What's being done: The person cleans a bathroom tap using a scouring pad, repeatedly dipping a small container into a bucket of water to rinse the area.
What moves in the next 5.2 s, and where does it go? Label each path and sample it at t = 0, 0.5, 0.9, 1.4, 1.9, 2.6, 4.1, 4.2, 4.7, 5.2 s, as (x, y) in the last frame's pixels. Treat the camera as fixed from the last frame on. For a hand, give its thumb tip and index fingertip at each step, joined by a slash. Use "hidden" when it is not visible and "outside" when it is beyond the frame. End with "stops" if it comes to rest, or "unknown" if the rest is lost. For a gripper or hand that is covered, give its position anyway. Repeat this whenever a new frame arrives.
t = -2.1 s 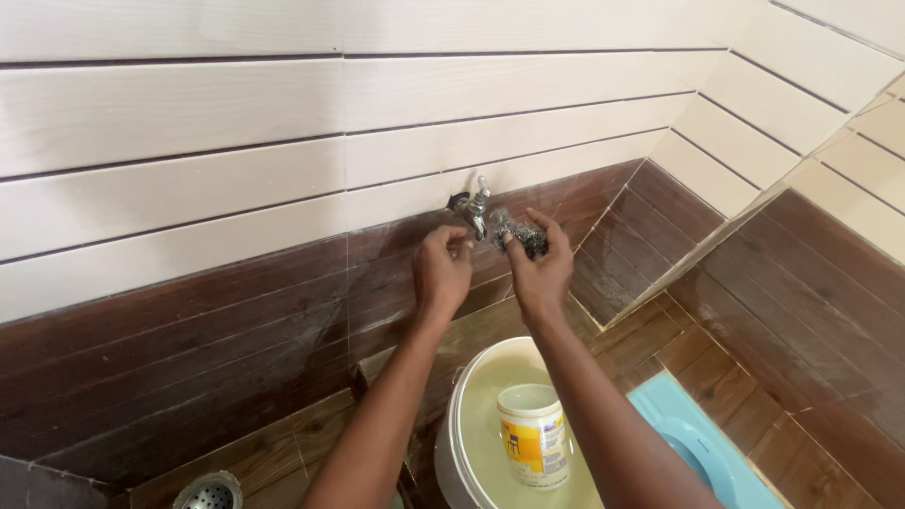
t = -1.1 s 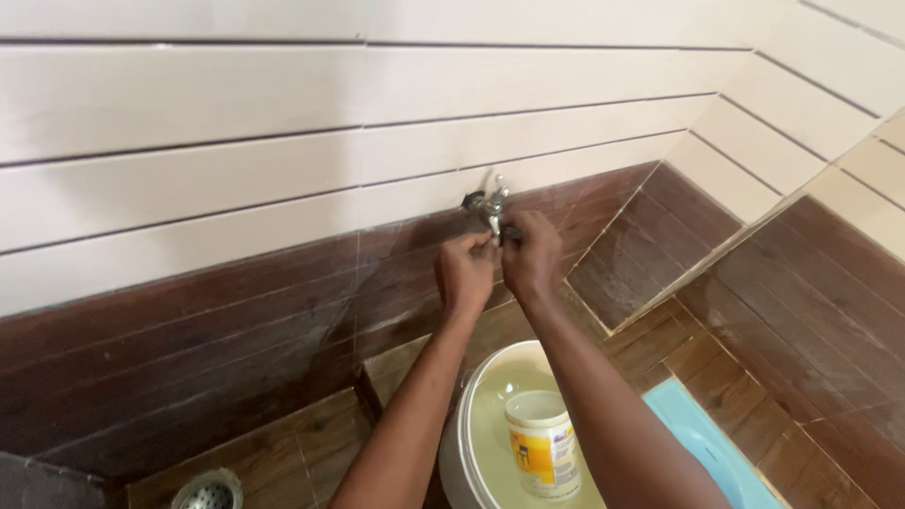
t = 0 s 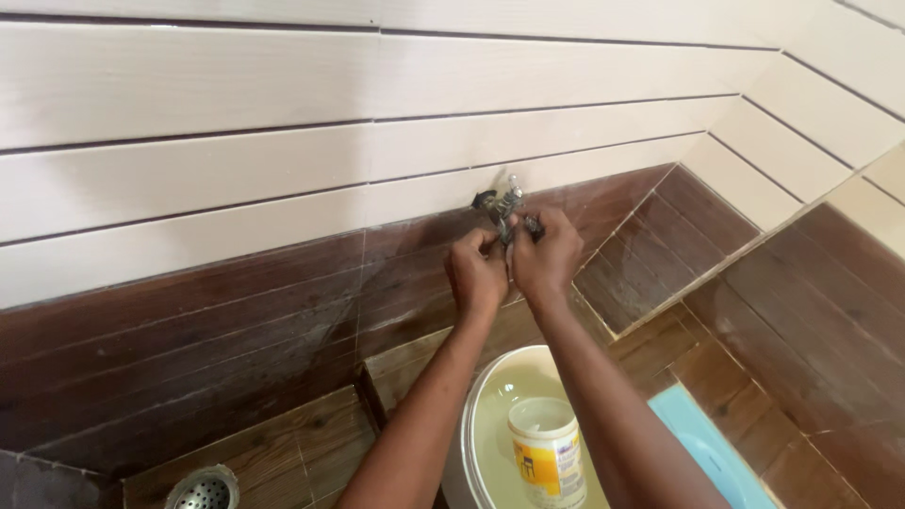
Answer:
steel wool scouring pad: (512, 226) (513, 227) (510, 229) (523, 223) (516, 204) (512, 203) (490, 274) (505, 293) (492, 311) (482, 257)
small white container with yellow label: (547, 451) (547, 451) (547, 451) (547, 451) (547, 451) (547, 451) (547, 451) (547, 451) (551, 475) (596, 390)
left hand: (495, 240)/(497, 240) (498, 234)/(495, 231) (497, 234)/(494, 237) (500, 246)/(502, 236) (498, 246)/(501, 238) (495, 242)/(490, 226) (494, 257)/(480, 244) (495, 269)/(483, 264) (483, 291)/(471, 290) (482, 238)/(475, 244)
right hand: (516, 215)/(521, 212) (515, 218)/(516, 210) (514, 221)/(511, 212) (511, 231)/(506, 208) (514, 217)/(490, 195) (511, 215)/(496, 202) (496, 261)/(483, 257) (510, 271)/(504, 267) (547, 472)/(552, 438) (576, 348)/(589, 314)

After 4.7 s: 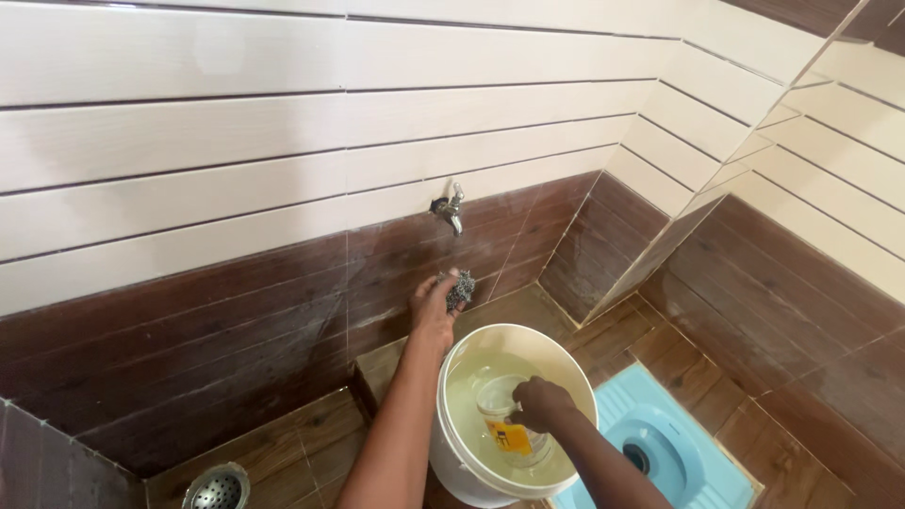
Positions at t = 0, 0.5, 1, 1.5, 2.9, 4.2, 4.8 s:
steel wool scouring pad: (460, 290) (448, 242) (445, 227) (461, 237) (464, 245) (464, 225) (457, 225)
small white container with yellow label: (513, 421) (537, 330) (490, 247) (529, 256) (500, 350) stops
left hand: (451, 271)/(442, 274) (447, 226)/(442, 233) (439, 214)/(439, 215) (454, 225)/(455, 228) (452, 233)/(462, 244) (452, 227)/(448, 220) (447, 235)/(444, 223)
right hand: (512, 423)/(516, 397) (522, 304)/(535, 281) (492, 232)/(518, 219) (508, 226)/(535, 224) (449, 262)/(468, 233) (458, 239)/(463, 222) (469, 239)/(459, 230)

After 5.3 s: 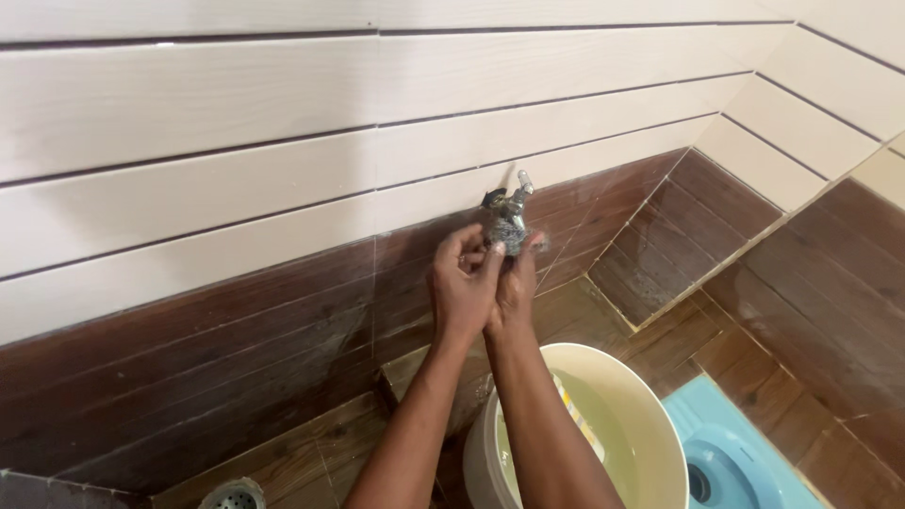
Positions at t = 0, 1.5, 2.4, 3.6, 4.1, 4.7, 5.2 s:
steel wool scouring pad: (506, 235) (526, 230) (522, 271) (490, 287) (505, 236) (498, 290) (516, 311)
small white container with yellow label: (577, 421) (577, 421) (577, 421) (557, 472) (611, 260) (590, 434) (577, 377)
left hand: (499, 253)/(488, 236) (482, 263)/(481, 256) (474, 267)/(472, 263) (501, 297)/(494, 273) (516, 243)/(503, 216) (503, 291)/(498, 280) (528, 313)/(500, 298)
right hand: (539, 238)/(502, 234) (531, 214)/(527, 232) (510, 269)/(529, 263) (561, 435)/(567, 400) (554, 192)/(617, 191) (582, 431)/(591, 389) (538, 440)/(557, 420)

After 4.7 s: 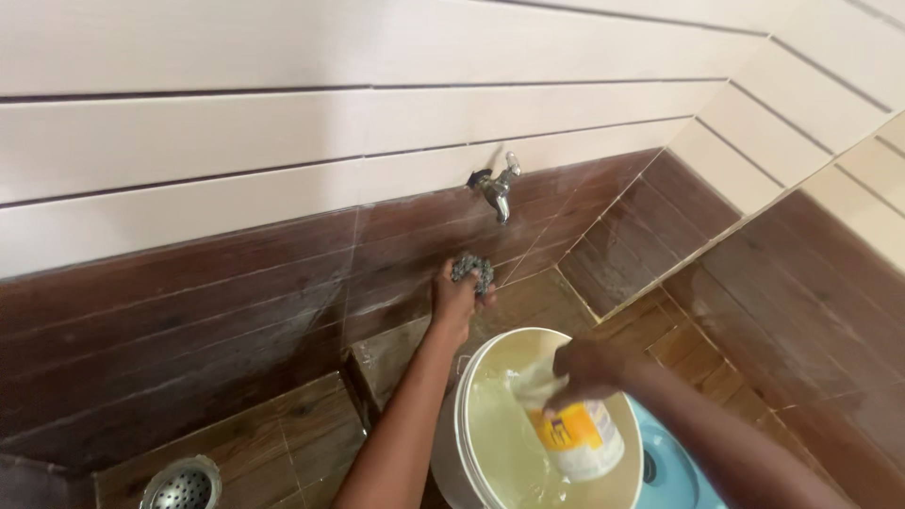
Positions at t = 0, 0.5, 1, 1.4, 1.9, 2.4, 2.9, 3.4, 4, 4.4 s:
steel wool scouring pad: (474, 271) (491, 294) (628, 249) outside outside outside hidden hidden outside outside
small white container with yellow label: (570, 423) (533, 391) outside hidden hidden hidden hidden hidden hidden hidden
left hand: (479, 273)/(474, 261) (503, 297)/(475, 280) (652, 237)/(632, 224) outside outside outside outside outside outside outside
right hand: (553, 415)/(562, 374) (508, 423)/(527, 404) (755, 332)/(774, 334) unknown

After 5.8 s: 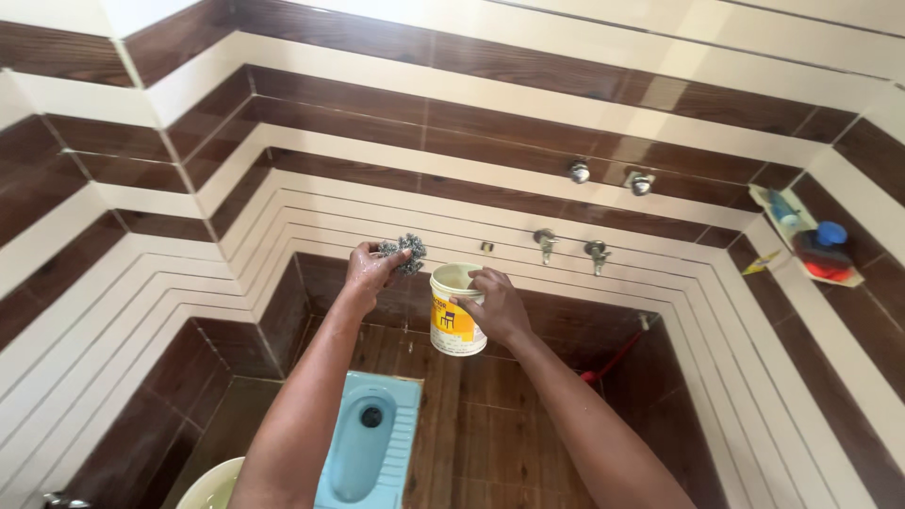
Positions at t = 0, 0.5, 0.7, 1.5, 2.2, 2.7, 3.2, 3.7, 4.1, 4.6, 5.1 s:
steel wool scouring pad: (404, 253) (512, 228) (553, 225) (657, 214) (718, 187) (718, 191) (697, 187) (697, 187) (697, 187) (697, 187) hidden
small white container with yellow label: (458, 311) (579, 284) (619, 276) (689, 261) (717, 227) (724, 227) (713, 215) (700, 214) (657, 228) (514, 277) (360, 338)
left hand: (406, 254)/(384, 248) (536, 230)/(517, 221) (586, 222)/(570, 215) (686, 198)/(674, 192) (730, 163)/(719, 156) (730, 176)/(725, 163) (722, 191)/(714, 172) (706, 188)/(701, 171) (650, 200)/(640, 187) (492, 259)/(487, 245) (330, 335)/(334, 310)
right hand: (452, 301)/(472, 291) (576, 271)/(589, 265) (617, 265)/(630, 258) (694, 242)/(709, 231) (728, 211)/(741, 213) (736, 205)/(753, 211) (723, 196)/(739, 199) (705, 194)/(718, 199) (654, 222)/(666, 219) (513, 283)/(523, 275) (366, 351)/(374, 336)

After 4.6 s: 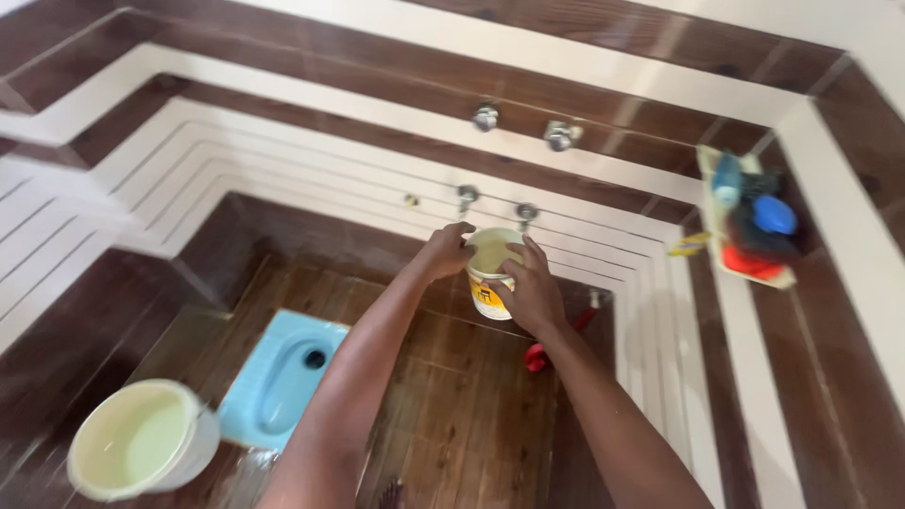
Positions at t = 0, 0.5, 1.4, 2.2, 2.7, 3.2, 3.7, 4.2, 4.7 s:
small white container with yellow label: (495, 274) (293, 329) (35, 421) (119, 432) (163, 453) (157, 431) (129, 383) (269, 275) (341, 297)
left hand: (475, 247)/(473, 228) (259, 320)/(270, 290) (24, 434)/(16, 422) (127, 447)/(123, 444) (193, 433)/(193, 432) (145, 454)/(149, 451) (148, 376)/(137, 374) (268, 290)/(262, 284) (365, 289)/(359, 275)
right hand: (487, 285)/(502, 277) (293, 347)/(306, 329) (45, 442)/(37, 411) (171, 462)/(183, 422) (174, 464)/(183, 434) (164, 459)/(172, 434) (213, 342)/(213, 347) (348, 252)/(352, 243) (428, 273)/(429, 268)

